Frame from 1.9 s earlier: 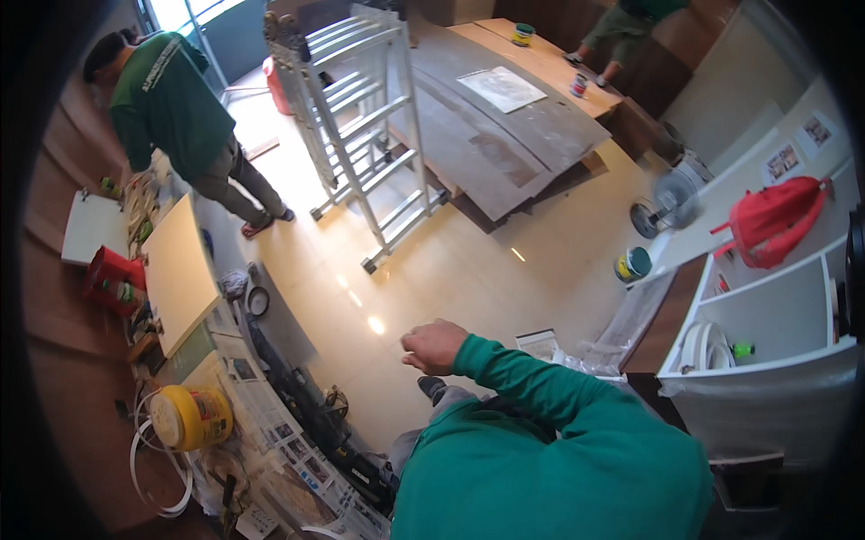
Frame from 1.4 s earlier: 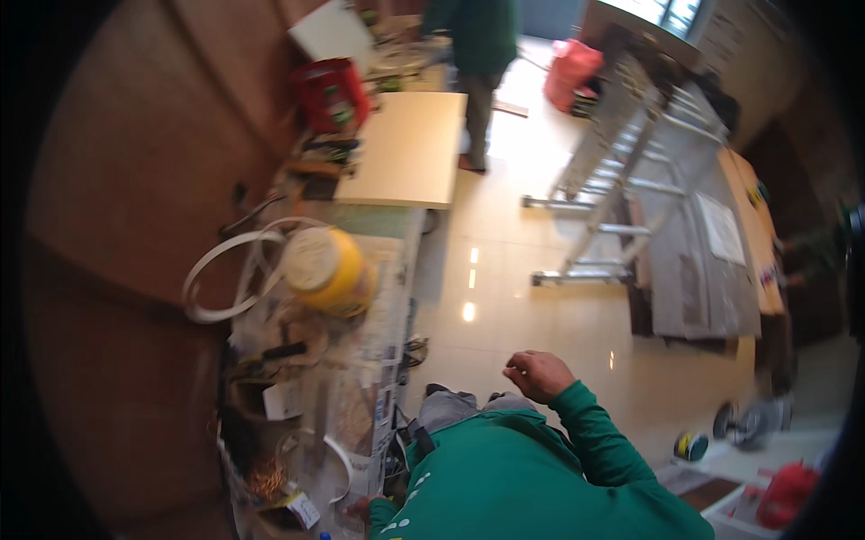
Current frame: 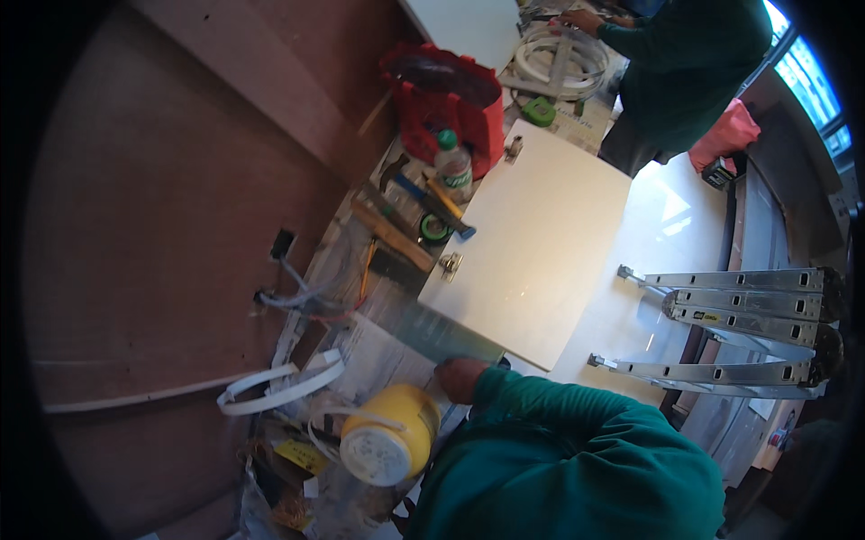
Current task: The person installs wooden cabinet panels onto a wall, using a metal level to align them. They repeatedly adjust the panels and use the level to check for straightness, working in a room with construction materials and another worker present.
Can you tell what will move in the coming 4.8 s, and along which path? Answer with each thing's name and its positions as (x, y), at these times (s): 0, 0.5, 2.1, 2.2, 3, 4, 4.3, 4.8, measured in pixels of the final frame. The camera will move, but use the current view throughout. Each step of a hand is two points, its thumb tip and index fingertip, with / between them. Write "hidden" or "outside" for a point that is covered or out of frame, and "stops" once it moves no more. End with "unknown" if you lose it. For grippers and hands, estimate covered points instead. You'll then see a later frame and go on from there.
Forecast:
yellow and black utility knife: hidden hidden (278, 387) (275, 385) (215, 382) outside outside outside
left hand: (406, 467)/(405, 468) (409, 449)/(408, 450) outside outside outside outside outside outside/(258, 536)
right hand: (450, 388)/(446, 379) (442, 378)/(442, 366) (279, 397)/(273, 379) (280, 395)/(273, 377) (221, 398)/(216, 371) outside outside outside

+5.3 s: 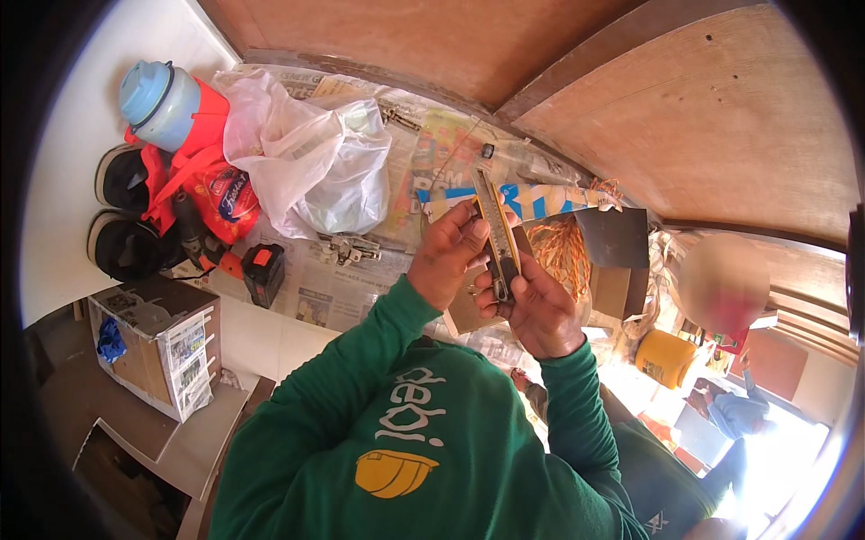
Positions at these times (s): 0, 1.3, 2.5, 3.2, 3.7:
yellow and black utility knife: (496, 240) (480, 238) (543, 152) (482, 103) (492, 107)
left hand: (487, 225)/(501, 204) (444, 191)/(483, 200) (476, 132)/(466, 124) (475, 130)/(477, 124) (479, 127)/(477, 116)
right hand: (523, 276)/(500, 247) (490, 277)/(462, 265) (565, 173)/(560, 151) (492, 91)/(490, 92) (501, 90)/(497, 89)

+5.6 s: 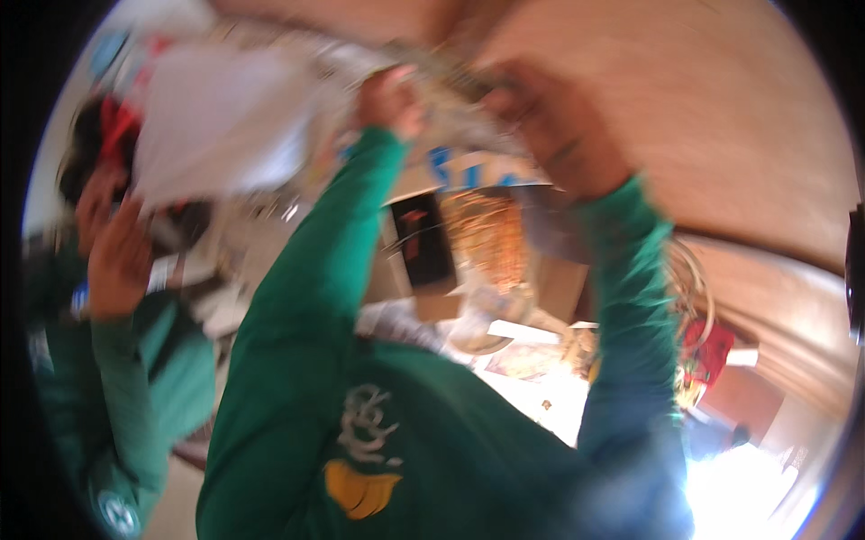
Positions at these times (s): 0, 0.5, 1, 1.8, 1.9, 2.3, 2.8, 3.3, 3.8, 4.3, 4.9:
yellow and black utility knife: (466, 81) (578, 279) (573, 270) (578, 197) (571, 193) (554, 184) (535, 154) (469, 100) stops
left hand: (412, 90)/(406, 71) (415, 70)/(390, 57) (419, 61)/(411, 56) (393, 78)/(386, 79) (400, 77)/(390, 79) (412, 77)/(394, 78) (412, 83)/(402, 82) (411, 67)/(406, 82) (422, 66)/(407, 82) stops
right hand: (508, 103)/(495, 81) (582, 301)/(560, 282) (573, 302)/(562, 274) (579, 225)/(586, 207) (575, 214)/(582, 193) (560, 207)/(564, 188) (544, 172)/(547, 151) (471, 113)/(477, 101) (471, 109)/(477, 96) (471, 112)/(473, 98) (478, 111)/(480, 99)

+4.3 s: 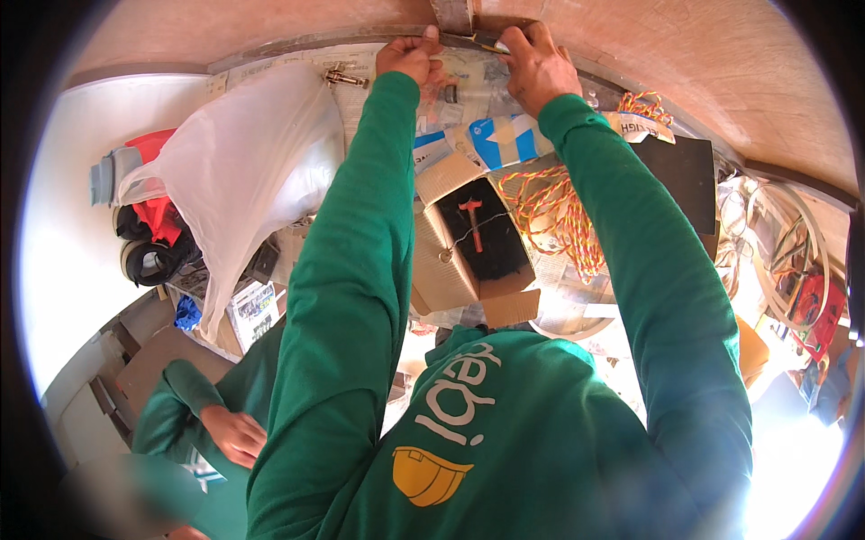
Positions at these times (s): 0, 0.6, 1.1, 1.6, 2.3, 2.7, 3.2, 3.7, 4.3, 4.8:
yellow and black utility knife: (496, 47) (502, 45) (499, 48) (501, 45) (498, 42) (491, 45) (426, 25) (429, 29) (433, 26) (439, 24)
left hand: (437, 29)/(433, 46) (436, 27)/(431, 44) (436, 32)/(430, 45) (431, 30)/(429, 41) (443, 30)/(437, 41) (446, 52)/(447, 45) (453, 46)/(445, 40) (449, 49)/(437, 34) (448, 45)/(447, 33) (456, 41)/(454, 44)
right hand: (512, 60)/(507, 43) (519, 56)/(515, 43) (523, 60)/(512, 42) (518, 58)/(510, 38) (516, 50)/(507, 29) (526, 58)/(487, 26) (422, 11)/(429, 1) (429, 15)/(434, 4) (424, 10)/outside (433, 6)/(433, 1)

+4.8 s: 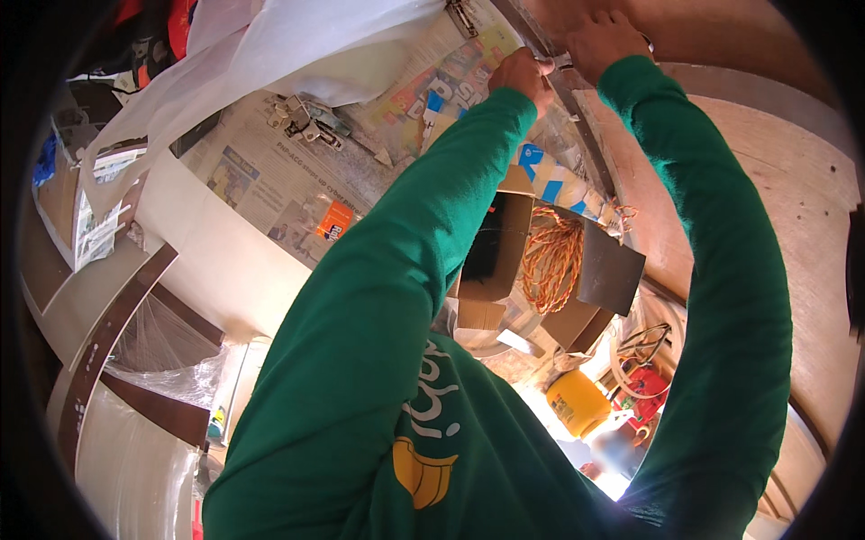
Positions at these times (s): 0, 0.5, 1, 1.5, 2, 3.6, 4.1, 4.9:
yellow and black utility knife: (565, 61) (565, 61) (567, 60) (624, 57) (621, 144) (574, 104) stops
left hand: (546, 73)/(537, 72) (547, 79)/(551, 68) (536, 84)/(543, 67) (549, 83)/(543, 71) (539, 69)/(544, 65) (578, 96)/(534, 80) (584, 98)/(540, 84) (573, 94)/(540, 80)
right hand: (583, 51)/(579, 45) (585, 45)/(587, 43) (585, 41)/(585, 34) (675, 90)/(646, 45) (616, 163)/(630, 148) (568, 117)/(580, 115) stops

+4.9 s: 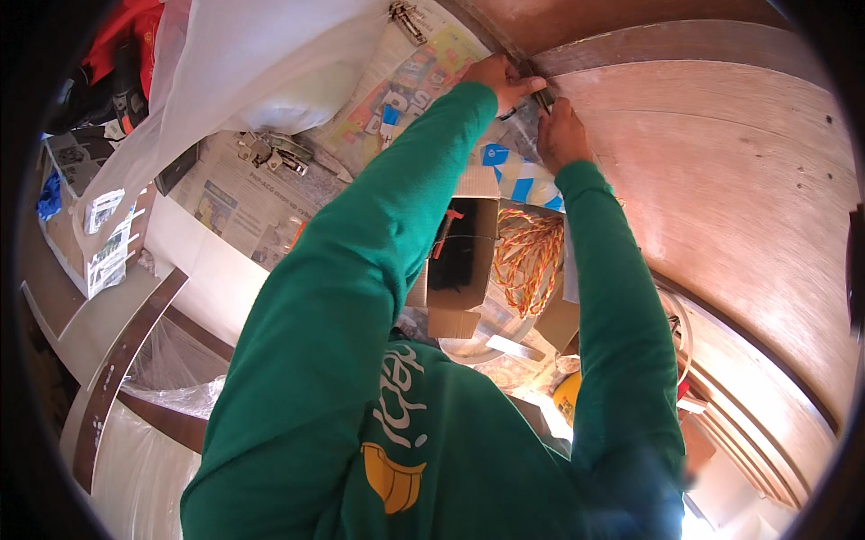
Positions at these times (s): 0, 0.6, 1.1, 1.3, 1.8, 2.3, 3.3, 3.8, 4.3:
yellow and black utility knife: (543, 99) (570, 136) (578, 142) (578, 133) (586, 127) (615, 167) (619, 426) (547, 404) (531, 399)
left hand: (540, 87)/(507, 77) (508, 69)/(495, 71) (534, 80)/(498, 77) (518, 81)/(494, 77) (520, 82)/(504, 81) (531, 89)/(505, 87) (599, 509)/(606, 496) (529, 529)/(535, 508) (389, 507)/(378, 468)
right hand: (543, 115)/(556, 113) (565, 152)/(574, 145) (575, 157)/(583, 148) (581, 146)/(590, 133) (586, 142)/(595, 124) (608, 172)/(619, 155) (620, 422)/(619, 410) (547, 392)/(543, 378) (532, 389)/(520, 386)

